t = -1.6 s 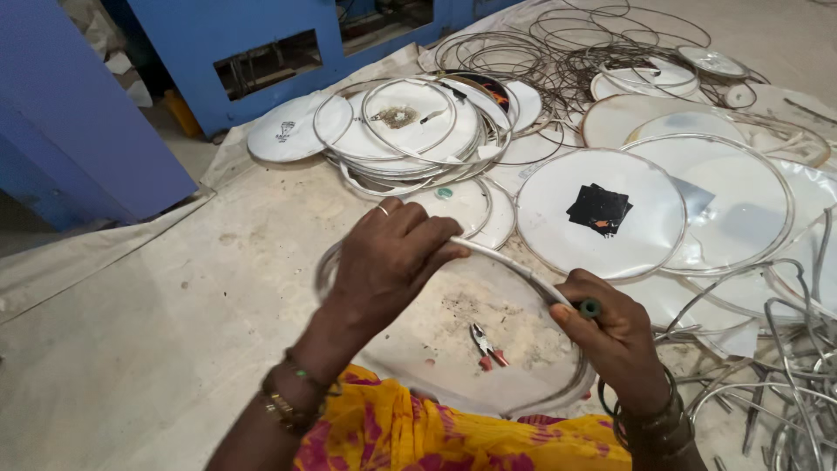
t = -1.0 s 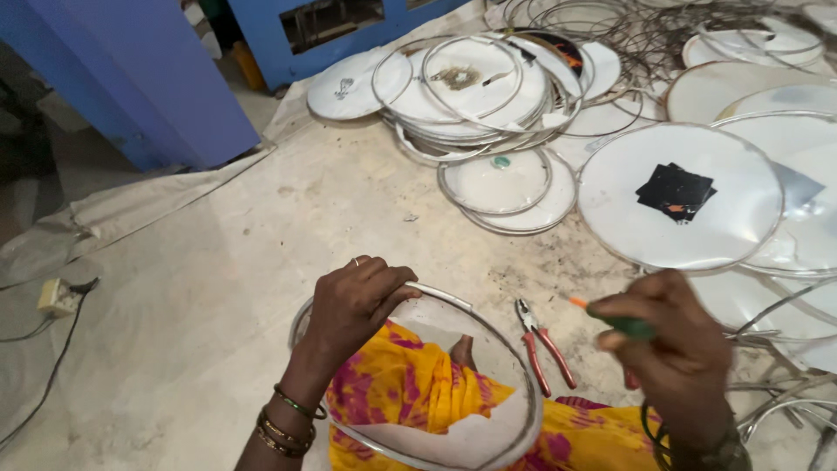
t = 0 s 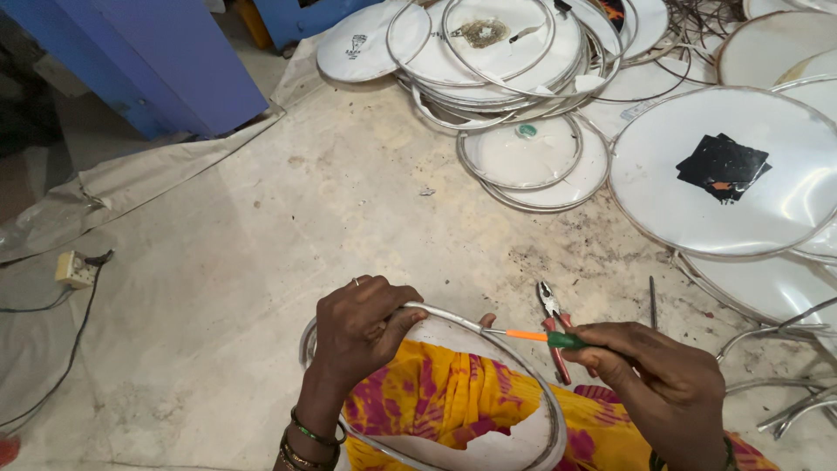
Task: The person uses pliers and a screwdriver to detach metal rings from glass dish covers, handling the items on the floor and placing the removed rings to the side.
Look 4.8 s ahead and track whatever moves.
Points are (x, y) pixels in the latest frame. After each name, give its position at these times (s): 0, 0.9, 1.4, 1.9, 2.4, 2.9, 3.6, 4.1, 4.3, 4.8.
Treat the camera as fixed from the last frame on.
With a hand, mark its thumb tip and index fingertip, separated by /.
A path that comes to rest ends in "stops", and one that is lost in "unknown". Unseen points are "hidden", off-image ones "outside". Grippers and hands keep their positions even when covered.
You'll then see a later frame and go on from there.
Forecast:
metal ring with torn white sheet: (434, 392) (427, 387) (429, 385) (418, 378) (411, 377) stops
green and orange screwdriver: (549, 338) (532, 334) (515, 341) (521, 319) (496, 311) (495, 303) (502, 321) (489, 317) (487, 316) (497, 316)
left hand: (428, 310)/(415, 303) (420, 301)/(411, 298) (425, 306)/(419, 300) (424, 292)/(414, 289) (415, 281)/(410, 280) (413, 283)/(408, 282) (409, 275)/(405, 287) (408, 277)/(404, 289) stops
right hand: (591, 351)/(585, 333) (541, 349)/(538, 322) (524, 341)/(507, 336) (529, 335)/(527, 307) (511, 339)/(503, 304) (501, 325)/(489, 295) (501, 333)/(507, 321) (488, 331)/(493, 320) (488, 329)/(489, 319) (491, 320)/(488, 300)

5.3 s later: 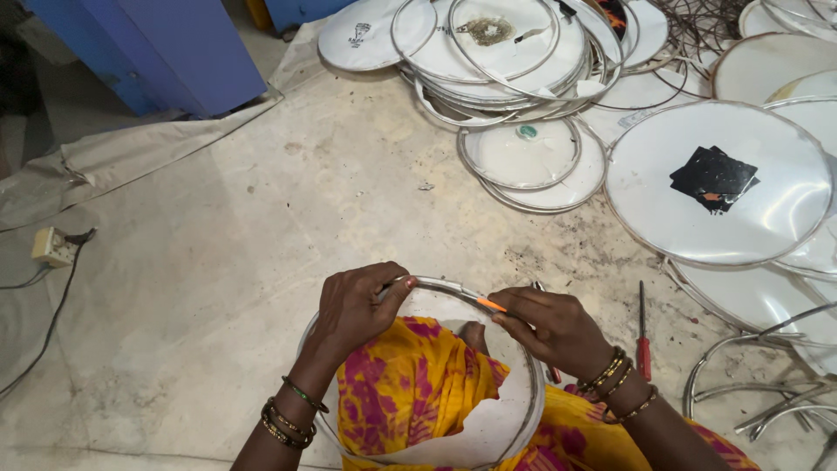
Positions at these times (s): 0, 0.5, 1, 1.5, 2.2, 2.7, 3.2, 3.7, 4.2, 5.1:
green and orange screwdriver: (505, 311) (504, 314) (501, 307) (500, 310) (497, 308) (491, 310) (490, 307) (487, 306) (496, 305) (493, 313)
left hand: (412, 280)/(406, 285) (412, 277)/(408, 283) (411, 276)/(405, 279) (408, 272)/(404, 278) (408, 277)/(403, 280) (411, 276)/(409, 282) (409, 276)/(407, 281) (406, 280)/(403, 284) (424, 289)/(421, 292) (409, 280)/(405, 285)
right hand: (497, 323)/(494, 302) (496, 321)/(497, 297) (495, 313)/(496, 298) (493, 316)/(487, 296) (492, 316)/(478, 294) (487, 321)/(487, 300) (485, 315)/(490, 298) (479, 310)/(492, 302) (481, 320)/(479, 306) (488, 316)/(496, 307)

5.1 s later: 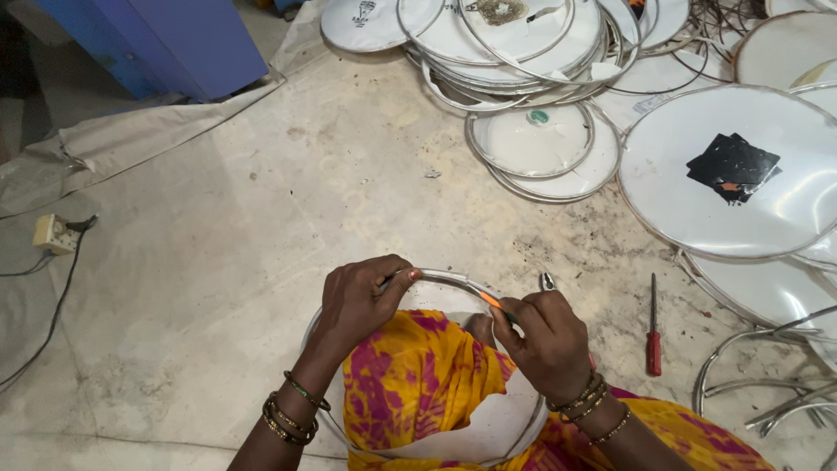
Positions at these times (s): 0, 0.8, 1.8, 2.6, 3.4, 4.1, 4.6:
metal ring with torn white sheet: (425, 370) (430, 371) (430, 374) (430, 376) (431, 385) (424, 376) (407, 374)
green and orange screwdriver: (502, 307) (506, 299) (503, 299) (492, 291) (478, 302) (464, 296) (459, 299)
left hand: (416, 272)/(412, 277) (415, 271)/(415, 271) (393, 275)/(394, 274) (399, 275)/(398, 276) (395, 290)/(390, 285) (392, 280)/(387, 281) (395, 275)/(388, 275)
right hand: (498, 311)/(506, 302) (501, 307)/(501, 297) (497, 309)/(497, 301) (489, 297)/(498, 305) (475, 300)/(475, 321) (438, 312)/(442, 283) (444, 304)/(462, 260)

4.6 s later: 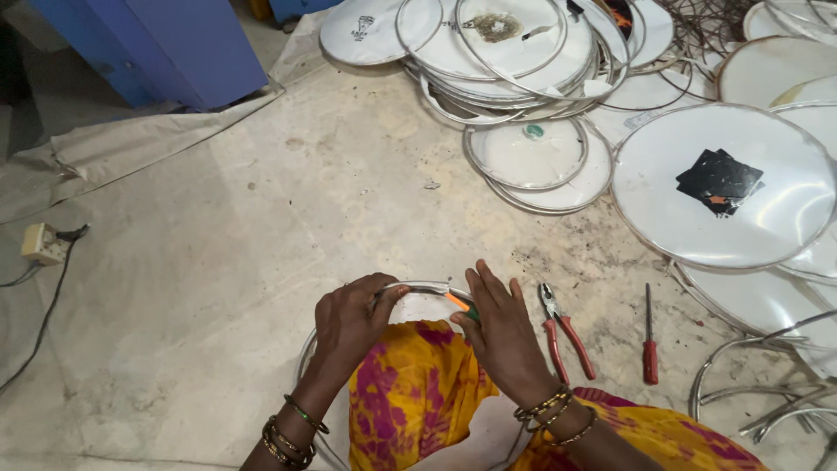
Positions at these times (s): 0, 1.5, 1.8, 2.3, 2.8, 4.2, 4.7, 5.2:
metal ring with torn white sheet: (418, 385) (578, 365) (581, 352) (521, 226) (483, 229) (472, 222) (491, 209) (496, 215)
green and orange screwdriver: (467, 309) (533, 435) (515, 453) (523, 295) (506, 260) (607, 318) (638, 338) (638, 338)
red-handled pliers: (558, 327) (558, 327) (558, 327) (558, 327) (558, 327) (558, 327) (565, 310) (568, 312)
left hand: (405, 286)/(397, 286) (566, 276)/(576, 268) (612, 289)/(618, 251) (512, 158)/(520, 162) (503, 169)/(486, 150) (451, 184)/(441, 171) (492, 169)/(481, 152) (506, 172)/(493, 155)
right hand: (452, 314)/(469, 271) (499, 408)/(529, 399) (474, 437)/(526, 415) (486, 272)/(510, 260) (498, 241)/(505, 245) (608, 295)/(613, 297) (549, 343)/(558, 336) (547, 330)/(560, 334)

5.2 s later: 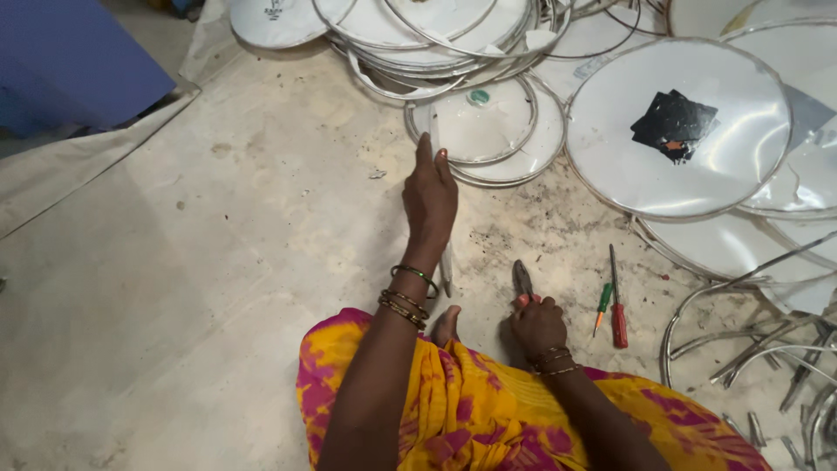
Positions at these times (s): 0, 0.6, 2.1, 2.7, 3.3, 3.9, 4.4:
metal ring with torn white sheet: (439, 203) (429, 201) (436, 208) (441, 212) (458, 208) (470, 202) (468, 198)
red-handled pliers: (527, 298) (490, 330) (459, 345) (458, 349) (483, 342) (513, 329) (506, 331)
left hand: (443, 154)/(427, 135) (416, 152)/(402, 135) (426, 182)/(416, 155) (437, 189)/(416, 158) (465, 177)/(448, 149) (497, 156)/(481, 133) (486, 155)/(470, 135)
right hand: (516, 305)/(530, 307) (498, 332)/(464, 316) (482, 341)/(436, 345) (470, 351)/(433, 355) (481, 346)/(449, 328) (505, 337)/(499, 328) (501, 339)/(490, 326)

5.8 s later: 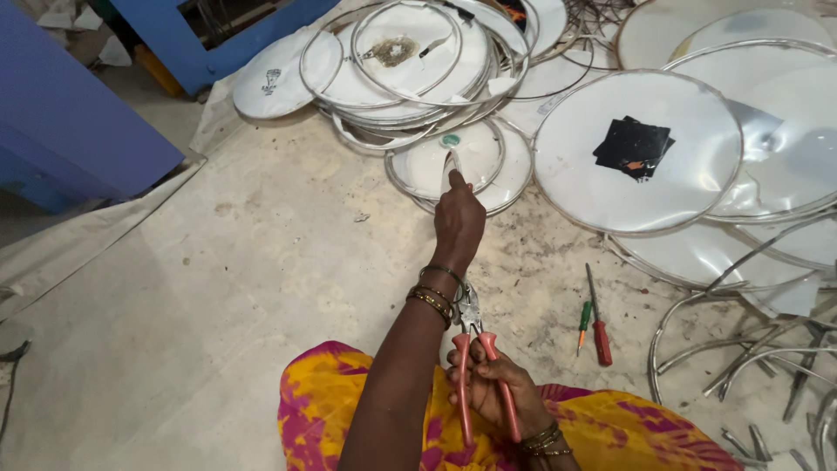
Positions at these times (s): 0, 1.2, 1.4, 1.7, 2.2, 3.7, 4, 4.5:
metal ring with torn white sheet: (452, 233) (433, 241) (430, 242) (441, 240) (464, 245) (424, 257) stops
red-handled pliers: (476, 348) (450, 357) (453, 355) (465, 350) (494, 355) (446, 371) stops
left hand: (467, 188)/(458, 183) (435, 195)/(425, 185) (430, 194)/(426, 192) (446, 190)/(440, 186) (478, 192)/(470, 187) (410, 231)/(418, 229) (408, 231)/(421, 238) (405, 232)/(411, 234)
right hand: (481, 367)/(467, 349) (459, 375)/(430, 349) (461, 373)/(434, 349) (473, 369)/(451, 347) (500, 374)/(481, 354) (458, 359)/(425, 365) (453, 361)/(425, 367) (445, 375)/(433, 366)

